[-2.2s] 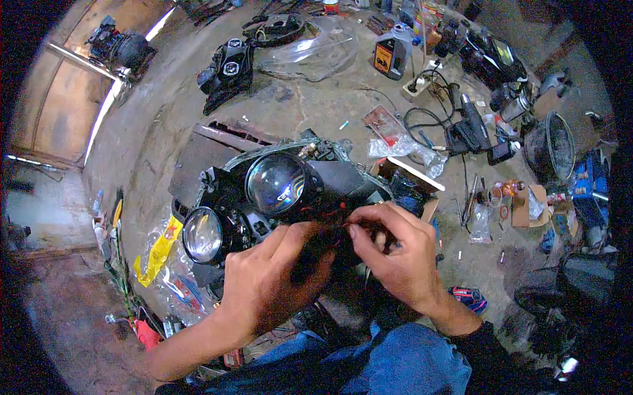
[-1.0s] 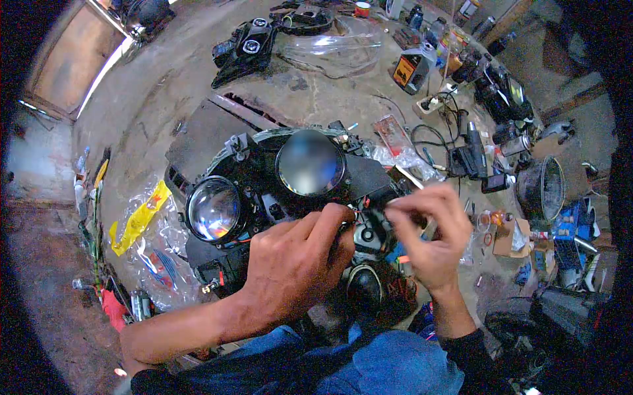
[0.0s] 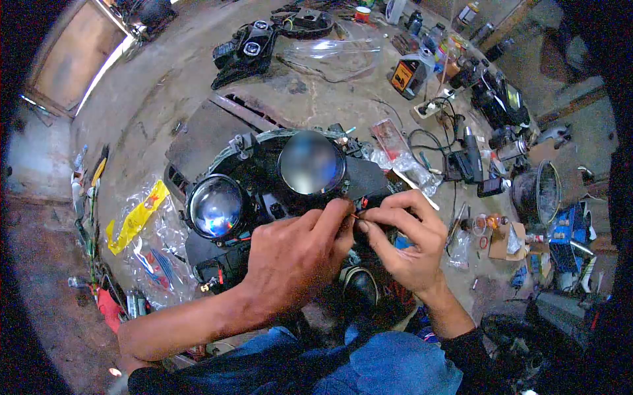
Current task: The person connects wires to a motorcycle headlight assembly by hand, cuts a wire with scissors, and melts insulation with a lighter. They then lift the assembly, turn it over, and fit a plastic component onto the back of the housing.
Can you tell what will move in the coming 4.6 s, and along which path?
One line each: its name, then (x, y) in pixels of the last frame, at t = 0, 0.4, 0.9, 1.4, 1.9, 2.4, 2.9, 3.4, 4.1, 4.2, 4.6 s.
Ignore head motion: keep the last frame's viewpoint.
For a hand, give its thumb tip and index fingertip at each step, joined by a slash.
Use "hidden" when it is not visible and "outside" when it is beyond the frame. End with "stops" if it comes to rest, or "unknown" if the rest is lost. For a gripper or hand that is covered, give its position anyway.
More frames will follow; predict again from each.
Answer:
left hand: (345, 228)/(346, 209) (344, 223)/(342, 211) (342, 226)/(338, 212) (338, 227)/(340, 210) (335, 228)/(340, 207) (338, 225)/(340, 205) (332, 232)/(339, 203) (331, 235)/(339, 209) (339, 224)/(338, 210) stops
right hand: (367, 226)/(371, 213) (373, 218)/(379, 215) (397, 242)/(394, 213) (367, 231)/(370, 216) (406, 236)/(397, 203) (370, 222)/(370, 211) (358, 225)/(372, 218) (435, 188)/(455, 178) (431, 243)/(426, 230) (410, 238)/(405, 216) (373, 224)/(371, 208)

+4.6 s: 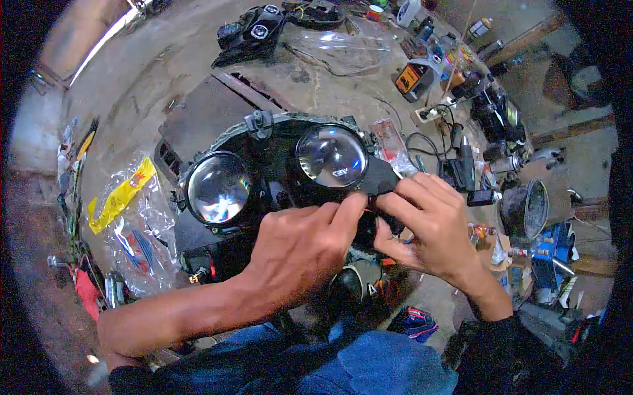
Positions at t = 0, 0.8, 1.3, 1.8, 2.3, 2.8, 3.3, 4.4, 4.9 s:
left hand: (347, 222)/(352, 203) (337, 231)/(351, 203) (355, 225)/(357, 205) (341, 235)/(344, 211) (354, 232)/(355, 217) (355, 233)/(353, 219) (349, 231)/(347, 222) (354, 231)/(347, 214) (346, 230)/(349, 209)
right hand: (384, 222)/(385, 206) (477, 211)/(484, 203) (432, 275)/(432, 271) (389, 227)/(391, 204) (383, 228)/(385, 211) (367, 241)/(378, 224) (428, 223)/(440, 218) (378, 231)/(380, 213) (364, 237)/(363, 214)

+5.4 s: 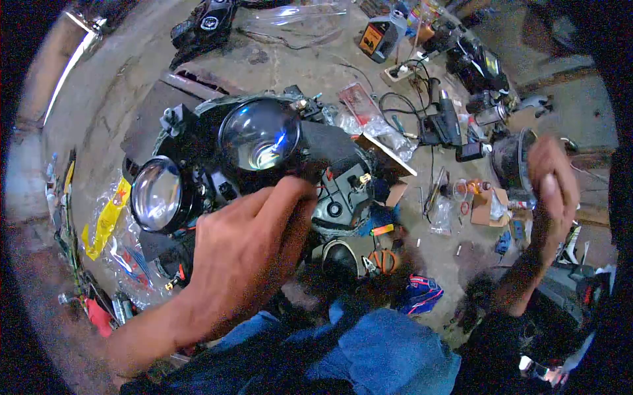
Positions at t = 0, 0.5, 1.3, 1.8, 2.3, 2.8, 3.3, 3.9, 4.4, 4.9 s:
small clear bag of heat-shrink tubes: hidden hidden (372, 238) (402, 213) (401, 220) (397, 221) (396, 232) (395, 238) (399, 239) (400, 231)
thin red headlight wire: (323, 185) (311, 190) stops
left hand: (307, 210)/(304, 194) (329, 309)/(336, 300) (383, 254)/(382, 239) (391, 208)/(394, 204) (392, 214)/(397, 213) (386, 212)/(398, 212) (383, 217)/(398, 223) (386, 222)/(392, 226) (386, 216)/(400, 226) (382, 215)/(396, 222)
right hand: (539, 183)/(528, 167) (407, 253)/(411, 254) (388, 173)/(393, 167) (424, 219)/(418, 220) (417, 226)/(419, 218) (413, 229)/(411, 221) (403, 240)/(405, 235) (397, 244)/(400, 238) (404, 246)/(405, 242) (417, 241)/(420, 233)

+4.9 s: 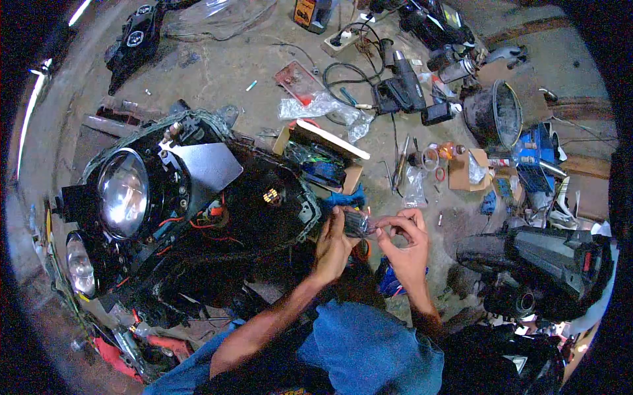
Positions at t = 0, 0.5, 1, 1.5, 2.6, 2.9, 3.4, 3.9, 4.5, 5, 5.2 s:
small clear bag of heat-shrink tubes: (357, 223) (355, 223) (352, 222) (349, 214) (338, 247) hidden hidden hidden hidden hidden hidden
thin black heat-shrink tube: hidden (401, 223) (391, 226) (365, 208) hidden hidden (285, 235) (301, 248) (335, 245) (353, 243) (342, 243)
left hand: (334, 208)/(354, 212) (331, 207)/(352, 211) (327, 212)/(347, 214) (331, 210)/(347, 205) (352, 283)/(345, 274) (241, 278)/(252, 271) (201, 253)/(237, 215) (290, 261)/(287, 231) (313, 266)/(298, 257) (346, 249)/(334, 243) (334, 252)/(321, 246)
right hand: (378, 234)/(380, 224) (415, 219)/(412, 215) (395, 217)/(391, 220) (358, 212)/(366, 204) (322, 150)/(328, 141) (374, 184)/(362, 157) (289, 232)/(285, 204) (316, 249)/(324, 201) (383, 212)/(382, 204) (352, 250)/(360, 241) (362, 254)/(369, 241)

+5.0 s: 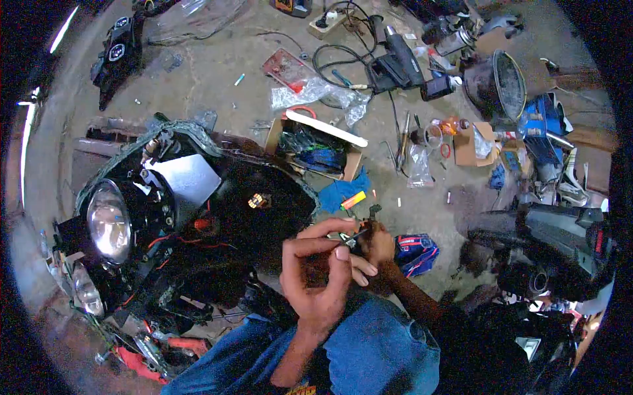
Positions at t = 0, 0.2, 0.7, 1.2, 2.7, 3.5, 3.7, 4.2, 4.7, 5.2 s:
orange-handled scissors: (355, 236) (368, 229) (362, 234) (353, 278) (301, 290) (391, 234) (416, 223) (352, 239) stops
thin black heat-shrink tube: (350, 240) (337, 241) (260, 269) (238, 259) (243, 265) hidden hidden hidden hidden (270, 279)
left hand: (343, 246)/(329, 242) (330, 251)/(316, 246) (250, 280)/(235, 272) (230, 274)/(216, 263) (239, 274)/(226, 268) (355, 213)/(357, 209) (337, 250)/(342, 249) (290, 278)/(296, 270) (305, 285)/(306, 275) (269, 286)/(263, 273)
right hand: (359, 236)/(367, 226) (369, 239)/(377, 225) (369, 235)/(378, 226) (347, 292)/(345, 258) (316, 299)/(323, 276) (388, 249)/(394, 240) (402, 234)/(410, 230) (378, 210)/(379, 198) (382, 183)/(385, 178) (335, 168)/(333, 157)

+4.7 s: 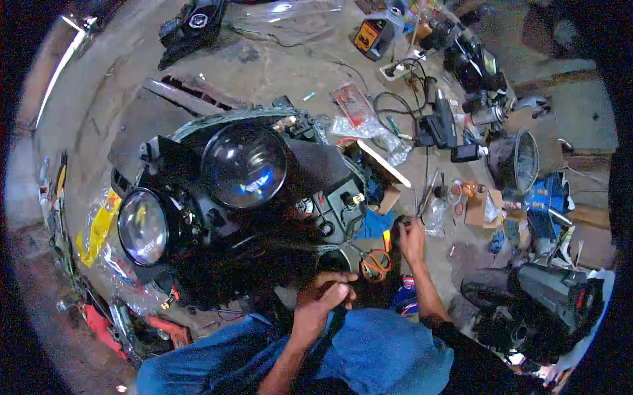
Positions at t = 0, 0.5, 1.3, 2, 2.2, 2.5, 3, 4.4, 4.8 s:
thin black heat-shrink tube: hidden (343, 267) (323, 244) hidden hidden hidden hidden (316, 218) (312, 217)
left hand: (344, 287)/(345, 279) (341, 272)/(336, 261) (321, 249)/(329, 233) (305, 218)/(327, 201) (307, 214)/(332, 203) (310, 217)/(331, 208) (311, 218)/(330, 208) (299, 222)/(319, 200) (290, 225)/(316, 195)
right hand: (404, 224)/(407, 220) (389, 196)/(390, 188) (360, 244)/(367, 232) (356, 216)/(353, 203) (356, 215)/(352, 200) (356, 215)/(353, 202) (351, 219)/(346, 205) (332, 226)/(335, 211) (331, 225)/(332, 211)

